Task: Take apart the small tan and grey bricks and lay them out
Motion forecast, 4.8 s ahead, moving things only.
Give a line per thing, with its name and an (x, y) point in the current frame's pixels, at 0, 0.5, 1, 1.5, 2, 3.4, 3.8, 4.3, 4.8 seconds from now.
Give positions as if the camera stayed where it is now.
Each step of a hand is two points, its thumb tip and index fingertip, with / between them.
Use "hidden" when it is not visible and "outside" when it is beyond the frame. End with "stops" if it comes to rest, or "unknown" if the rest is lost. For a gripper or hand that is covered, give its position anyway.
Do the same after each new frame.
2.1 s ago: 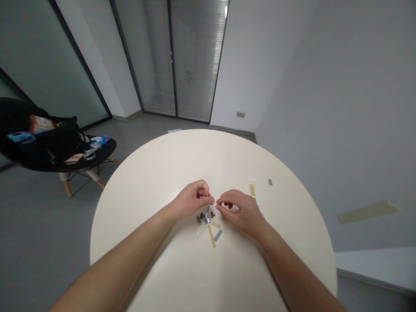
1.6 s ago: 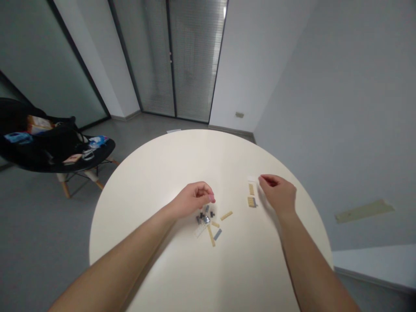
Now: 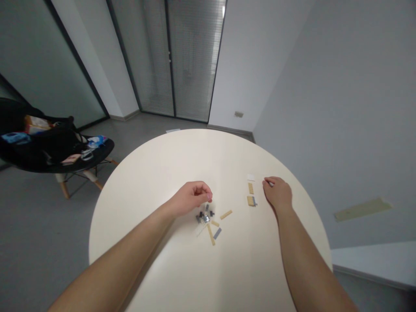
long tan brick: (226, 214) (226, 214) (228, 217) (224, 199) (220, 198) (267, 186) stops
long tan brick: (211, 235) (211, 235) (211, 235) (211, 235) (211, 235) (211, 235) (211, 232) (213, 233) (216, 220)
left hand: (213, 197)/(210, 198) (224, 216)/(222, 213) (221, 215)/(220, 221) (217, 203)/(217, 203) (219, 196)/(212, 194) (203, 229)/(207, 232) stops
right hand: (265, 181)/(264, 181) (269, 178)/(269, 174) (242, 185)/(239, 183) (230, 201)/(228, 198) (223, 200)/(222, 201) (270, 190)/(269, 188) (268, 190)/(268, 188) (270, 181)/(270, 181) (256, 180)/(254, 181)

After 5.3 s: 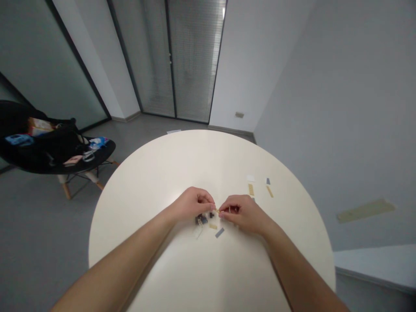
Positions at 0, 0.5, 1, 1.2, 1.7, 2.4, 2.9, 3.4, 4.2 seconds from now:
long tan brick: (217, 211) (217, 203) (223, 193) (254, 179) (265, 189) (266, 188) (267, 189) (266, 190) (264, 192)
left hand: (215, 209)/(213, 210) (215, 201)/(214, 199) (214, 191)/(213, 193) (213, 190)/(212, 195) (212, 193)/(212, 199) (212, 194)/(212, 200) (209, 203)/(209, 206) (207, 211)/(209, 213) (200, 207)/(206, 211)
right hand: (220, 214)/(219, 215) (220, 205)/(219, 206) (230, 197)/(226, 197) (256, 184)/(256, 183) (269, 193)/(267, 192) (267, 191)/(269, 190) (267, 190)/(269, 190) (266, 184)/(265, 185) (219, 211)/(216, 213)

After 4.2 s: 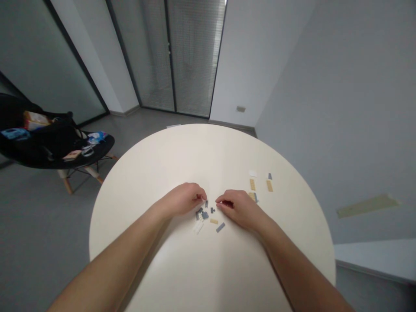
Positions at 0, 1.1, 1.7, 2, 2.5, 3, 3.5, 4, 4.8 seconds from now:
small grey brick: (206, 205) (214, 195) (215, 194) (215, 196) (226, 189) (265, 189) (264, 194) stops
left hand: (200, 200)/(206, 205) (215, 196)/(210, 195) (217, 193)/(211, 190) (217, 196)/(212, 192) (206, 207)/(207, 208) (190, 217)/(194, 217) (190, 216)/(193, 218) (191, 217)/(195, 217) (193, 218)/(197, 220)
right hand: (220, 204)/(216, 206) (217, 199)/(213, 194) (216, 199)/(213, 193) (216, 202)/(212, 194) (230, 192)/(224, 190) (267, 188)/(266, 187) (267, 195)/(267, 199) (266, 186)/(267, 191) (270, 179)/(269, 182)

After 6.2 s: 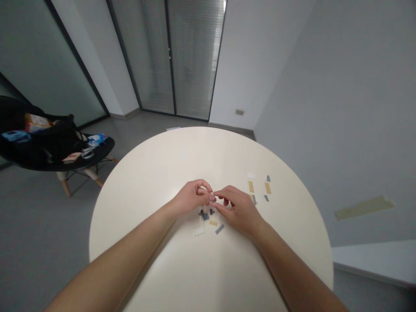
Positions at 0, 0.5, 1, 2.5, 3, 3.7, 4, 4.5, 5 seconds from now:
small grey brick: (213, 198) (229, 189) (269, 194) (266, 198) (269, 200) (273, 201) stops
small dark grey connector brick: (212, 211) (212, 211) (212, 211) (212, 211) (212, 211) (213, 207) (213, 205) (214, 202) (214, 197)
left hand: (216, 198)/(211, 194) (213, 195)/(209, 192) (209, 196)/(206, 196) (208, 204)/(207, 205) (209, 211)/(209, 215) (208, 219)/(209, 223) (207, 214)/(210, 217) (218, 199)/(212, 199) (216, 196)/(210, 193)
right hand: (215, 205)/(212, 198) (233, 196)/(226, 189) (273, 197)/(269, 194) (266, 198)/(265, 197) (270, 200)/(270, 201) (247, 185)/(246, 187) (224, 200)/(221, 201) (215, 205)/(216, 201) (218, 200)/(213, 197)

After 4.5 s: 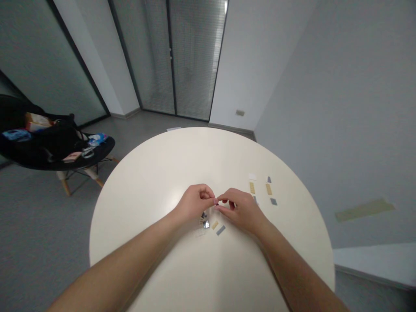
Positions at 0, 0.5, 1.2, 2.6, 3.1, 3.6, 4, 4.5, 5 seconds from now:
small dark grey connector brick: (216, 204) (216, 199) (227, 189) (241, 178) stops
small dark grey connector brick: (203, 215) (203, 215) (203, 215) (203, 215) (210, 221) (211, 218) (213, 217) (214, 214) (215, 214)
left hand: (219, 201)/(213, 201) (218, 198)/(212, 195) (216, 197)/(213, 190) (202, 217)/(210, 221) (202, 217)/(208, 222) (202, 214)/(212, 220) (205, 216)/(211, 219) (209, 215)/(212, 216) (210, 215)/(212, 217)
right hand: (217, 207)/(217, 203) (219, 202)/(215, 199) (228, 190)/(225, 190) (250, 187)/(241, 179) (237, 184)/(230, 179) (230, 191)/(223, 187) (218, 206)/(215, 208) (216, 216)/(215, 218) (217, 217)/(216, 218)

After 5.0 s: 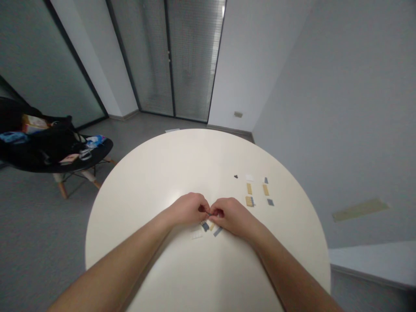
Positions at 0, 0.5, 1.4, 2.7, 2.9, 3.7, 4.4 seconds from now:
small dark grey connector brick: (209, 214) (208, 208) (226, 187) (239, 179) stops
square grey plate: (205, 227) (205, 227) (205, 227) (205, 227) (206, 227) (211, 207) (210, 198)
left hand: (206, 215)/(208, 217) (205, 209)/(208, 212) (211, 199)/(212, 201) (209, 215)/(211, 214) (206, 234)/(212, 228) (211, 209)/(212, 208) (213, 197)/(213, 200)
right hand: (213, 217)/(212, 218) (213, 211)/(208, 212) (228, 189)/(226, 189) (243, 182)/(240, 178) (241, 182)/(238, 178) (224, 196)/(220, 192) (216, 204)/(210, 195)

